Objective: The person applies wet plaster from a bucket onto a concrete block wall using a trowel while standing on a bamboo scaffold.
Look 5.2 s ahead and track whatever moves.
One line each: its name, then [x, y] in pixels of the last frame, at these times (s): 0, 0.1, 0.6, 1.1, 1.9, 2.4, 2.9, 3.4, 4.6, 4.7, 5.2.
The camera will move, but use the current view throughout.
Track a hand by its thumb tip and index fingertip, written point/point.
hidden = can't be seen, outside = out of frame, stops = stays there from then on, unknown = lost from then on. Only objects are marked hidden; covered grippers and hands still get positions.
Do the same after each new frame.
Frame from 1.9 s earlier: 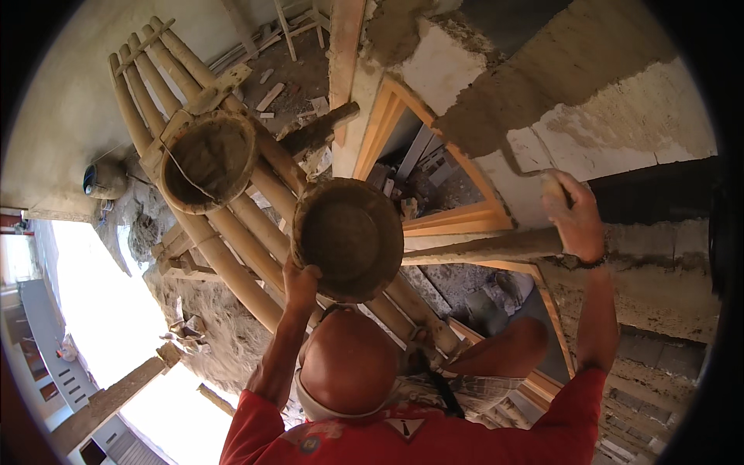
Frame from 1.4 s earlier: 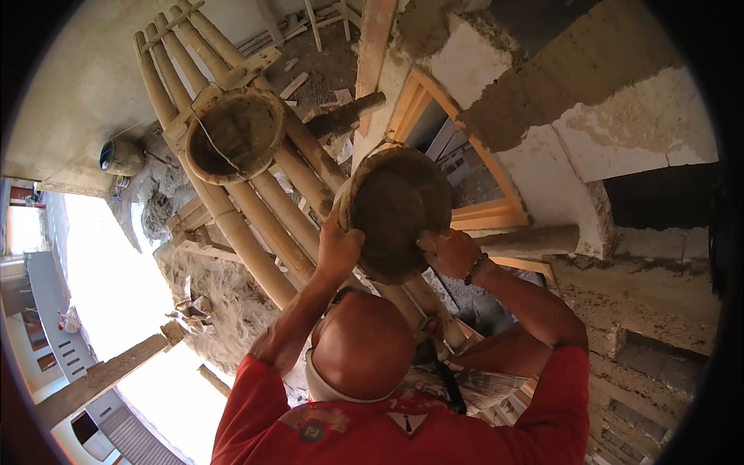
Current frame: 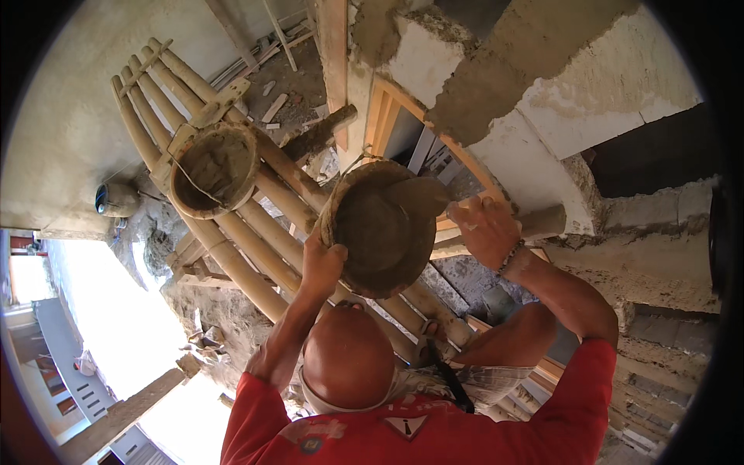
plaster-coated bucket: [378, 229] [382, 226] [372, 207] [362, 178] [398, 194] [429, 199] [419, 166] [424, 192] [419, 182] [416, 182] [425, 194]
wooden-handled trowel: [430, 200] [415, 212] [388, 225] [412, 203] [529, 146] [438, 224] [505, 183] [611, 63] [567, 153] [585, 78] [522, 163]
left hand: [343, 248]/[342, 217] [344, 245]/[344, 213] [326, 235]/[326, 203] [301, 217]/[298, 172] [344, 215]/[346, 170] [371, 209]/[374, 158] [351, 201]/[350, 143] [369, 209]/[368, 159] [362, 211]/[359, 158] [361, 212]/[360, 159] [372, 214]/[371, 164]
right hand: [466, 223]/[461, 206] [446, 231]/[441, 216] [435, 246]/[428, 224] [477, 229]/[478, 199] [583, 191]/[577, 155] [470, 248]/[459, 223] [597, 234]/[591, 192] [657, 134]/[651, 99] [644, 220]/[639, 173] [672, 146]/[653, 118] [591, 206]/[589, 170]

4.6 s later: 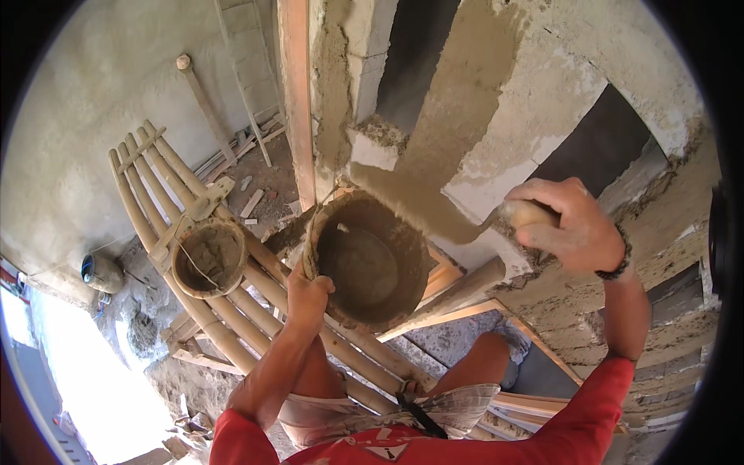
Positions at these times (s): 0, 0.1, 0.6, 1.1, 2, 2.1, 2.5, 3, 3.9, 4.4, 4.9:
plaster-coated bucket: [367, 260] [365, 261] [373, 269] [380, 267] [364, 255] [370, 257] [377, 260] [386, 259] [435, 105] outside hidden
wooden-handled trowel: [444, 217] [456, 161] [429, 232] [398, 285] [494, 65] [556, 14] [458, 182] [401, 276] [548, 11] [590, 37] [628, 66]
left hand: [328, 285]/[323, 248] [327, 286]/[324, 249] [335, 287]/[332, 252] [342, 287]/[340, 255] [328, 284]/[324, 247] [331, 283]/[327, 247] [338, 284]/[335, 244] [348, 278]/[345, 244] [346, 142]/[335, 89] outside unknown
right hand: [516, 239]/[509, 209] [530, 177]/[522, 161] [488, 246]/[482, 221] [421, 298]/[415, 283] [571, 93]/[561, 85] [603, 47]/[596, 41] [526, 204]/[520, 185] [430, 288]/[422, 272] [620, 34]/[604, 40] [671, 96]/[645, 71] [689, 126]/[651, 87]

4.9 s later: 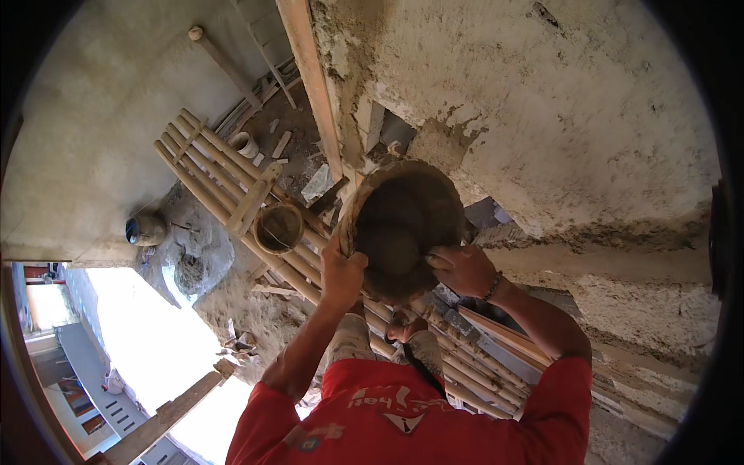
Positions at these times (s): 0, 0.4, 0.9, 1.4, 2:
plaster-coated bucket: [402, 231] [373, 228] [376, 234] [406, 232] [374, 226]
wooden-handled trowel: [416, 255] [414, 229] [450, 204] [423, 259] [418, 234]
left hand: [362, 254]/[359, 222] [340, 258]/[333, 221] [341, 264]/[336, 225] [364, 261]/[361, 222] [332, 259]/[323, 212]
right hand: [437, 270]/[436, 253] [475, 249]/[473, 223] [508, 225]/[505, 197] [440, 269]/[437, 249] [498, 256]/[493, 225]

